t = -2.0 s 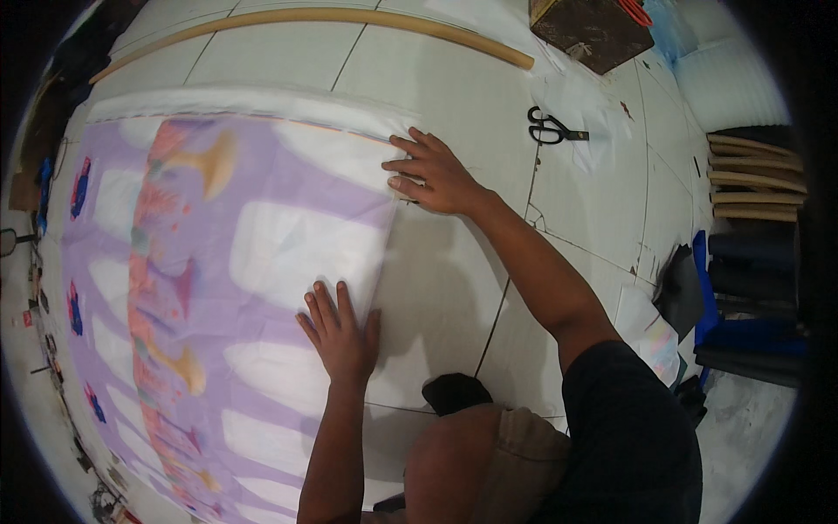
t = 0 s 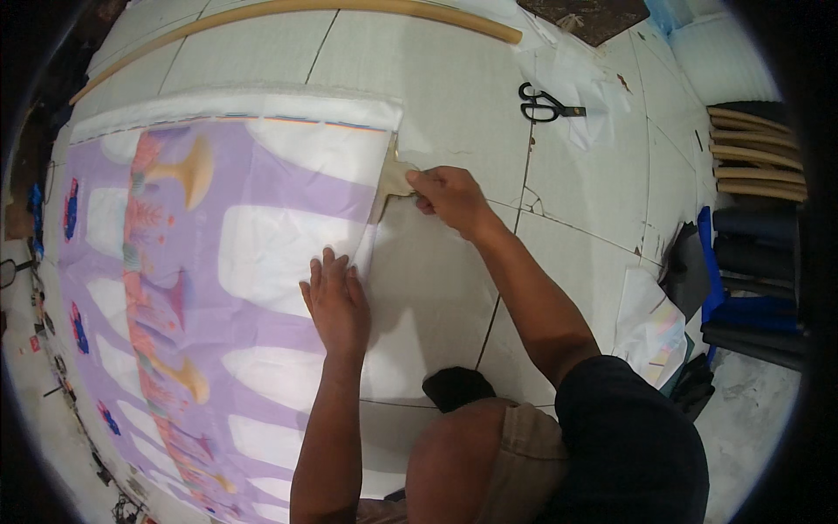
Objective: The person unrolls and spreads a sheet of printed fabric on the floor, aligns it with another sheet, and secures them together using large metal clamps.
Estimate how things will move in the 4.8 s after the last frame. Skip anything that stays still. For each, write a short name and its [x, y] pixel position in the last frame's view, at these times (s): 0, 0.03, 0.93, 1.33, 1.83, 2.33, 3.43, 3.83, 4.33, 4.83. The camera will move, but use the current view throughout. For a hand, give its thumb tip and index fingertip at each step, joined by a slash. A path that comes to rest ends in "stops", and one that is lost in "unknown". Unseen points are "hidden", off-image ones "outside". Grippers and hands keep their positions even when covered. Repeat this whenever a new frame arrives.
large metal clamp: [394, 181] [399, 180] [399, 245] [384, 190] [386, 165] [386, 165] [390, 160] [388, 162] [385, 175] [385, 175]
left hand: [350, 274]/[343, 261] [351, 275]/[343, 261] [366, 281]/[349, 260] [364, 280]/[350, 260] [365, 280]/[352, 260] [351, 297]/[333, 275] [318, 336]/[280, 317] [281, 491]/[254, 479] [309, 497]/[291, 500] [307, 497]/[291, 501]
right hand: [409, 178]/[418, 193] [416, 180]/[423, 194] [421, 239]/[427, 249] [404, 187]/[412, 203] [406, 163]/[413, 183] [406, 164]/[421, 174] [412, 151]/[421, 153] [407, 177]/[416, 156] [307, 326]/[278, 316] [304, 322]/[275, 303]

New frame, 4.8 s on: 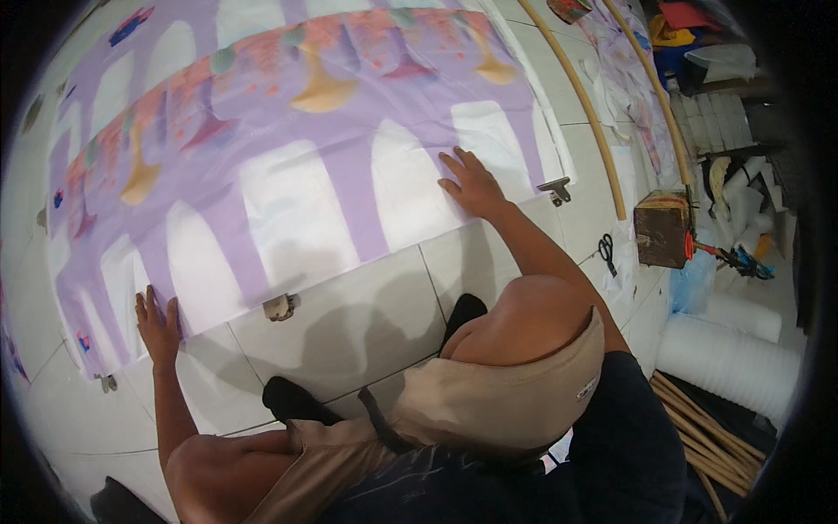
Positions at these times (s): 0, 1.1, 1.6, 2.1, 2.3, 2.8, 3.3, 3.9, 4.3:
large metal clamp: [278, 307] [278, 307] [278, 307] [278, 307] [278, 307] [281, 305] [277, 303] [264, 327] [269, 315]
left hand: [169, 303]/[147, 288] [166, 310]/[141, 298] [181, 314]/[159, 297] [232, 338]/[219, 303] [239, 327]/[230, 296] [238, 316]/[231, 294] stops
right hand: [443, 182]/[443, 154] [441, 181]/[443, 153] [434, 171]/[434, 141] [402, 232]/[416, 216] [330, 299]/[375, 294] [286, 300]/[300, 310] [284, 293]/[290, 305] [284, 330]/[288, 335] [291, 319]/[294, 323]

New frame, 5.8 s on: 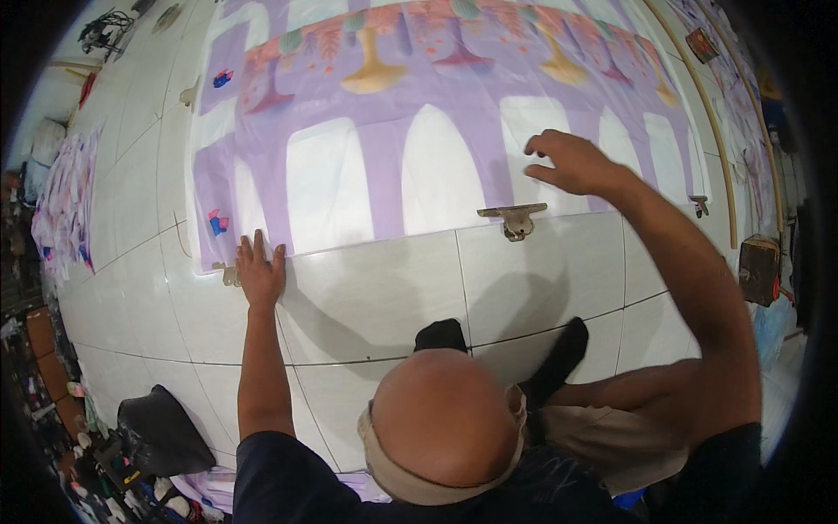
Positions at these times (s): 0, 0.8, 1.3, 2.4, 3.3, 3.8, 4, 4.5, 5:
left hand: [281, 247]/[259, 230] [192, 210]/[186, 195] [204, 248]/[199, 233] [207, 236]/[201, 234] stops
right hand: [534, 171]/[536, 154] [534, 172]/[531, 160] [510, 220]/[511, 203] [332, 259]/[324, 233] [323, 260]/[317, 235] [237, 273]/[256, 278] [228, 265]/[244, 273] [241, 287]/[251, 298] [248, 272]/[256, 281]

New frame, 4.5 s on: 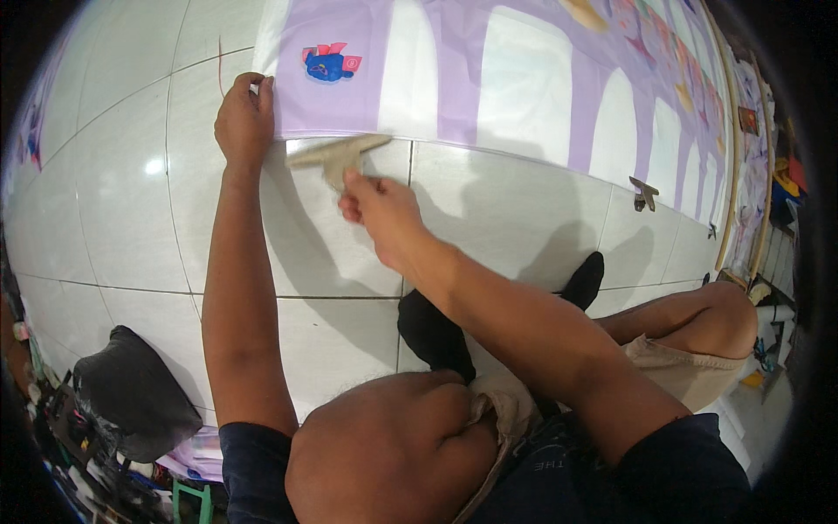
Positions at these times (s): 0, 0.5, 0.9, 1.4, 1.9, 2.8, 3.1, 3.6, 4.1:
large metal clamp: [340, 156] [363, 129] [365, 126] [355, 128] [347, 127] stops
left hand: [269, 79]/[262, 82] [270, 81]/[262, 81] [271, 82]/[263, 81] [270, 85]/[263, 81] [269, 87]/[265, 84] [422, 143]/[437, 116] [416, 142]/[427, 123] [444, 160]/[437, 123] unknown
right hand: [348, 172]/[349, 193] [372, 150]/[369, 167] [366, 144]/[362, 162] [358, 144]/[353, 165] [347, 141]/[342, 164] [653, 378]/[657, 335] [644, 401]/[641, 359] [647, 393]/[640, 367] [693, 516]/[689, 493]

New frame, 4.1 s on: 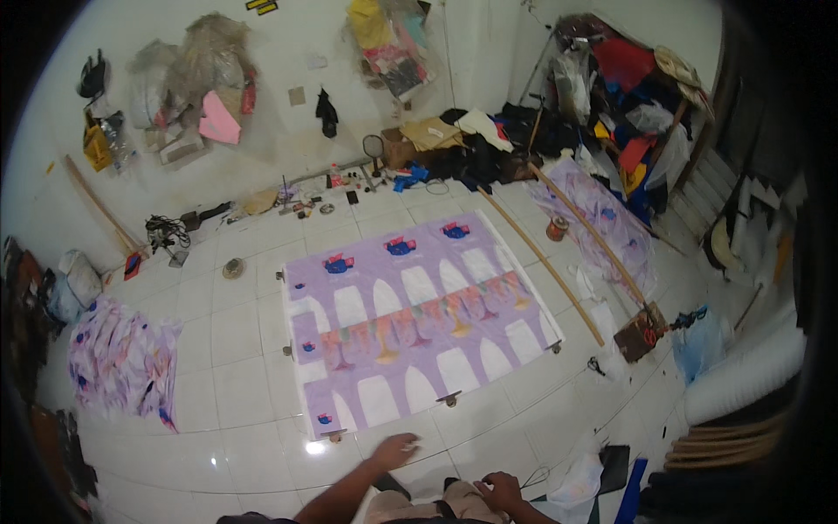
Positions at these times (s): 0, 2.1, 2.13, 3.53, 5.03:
left hand: [415, 449]/[415, 439] [151, 360]/[153, 363] [151, 352]/[152, 355] [286, 308]/[295, 303] [297, 304]/[305, 292]
right hand: [475, 488]/[485, 485] [212, 346]/[225, 359] [210, 342]/[223, 355] [276, 350]/[272, 357] [299, 386]/[306, 398]

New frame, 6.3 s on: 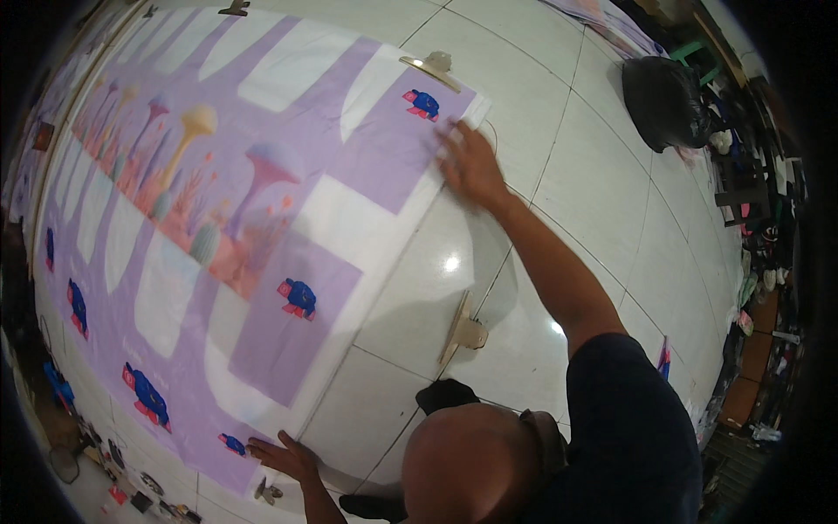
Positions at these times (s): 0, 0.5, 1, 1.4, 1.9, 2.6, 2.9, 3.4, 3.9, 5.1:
large metal clamp: [465, 331] [465, 331] [465, 331] [465, 331] [465, 331] [465, 331] [463, 326] [440, 346] [433, 328] [357, 310]
left hand: [279, 432]/[249, 440] [280, 433]/[250, 442] [281, 434]/[251, 442] [283, 433]/[252, 441] [289, 427]/[255, 428] [357, 391]/[329, 369] [356, 391]/[327, 369] [356, 388]/[328, 367] stops
right hand: [446, 161]/[444, 134] [428, 223]/[419, 191] [423, 238]/[413, 207] [413, 262]/[399, 230] [397, 295]/[381, 271] [400, 294]/[387, 262] [464, 330]/[482, 306] [450, 350]/[465, 354] [443, 332]/[454, 319] [387, 316]/[403, 324]

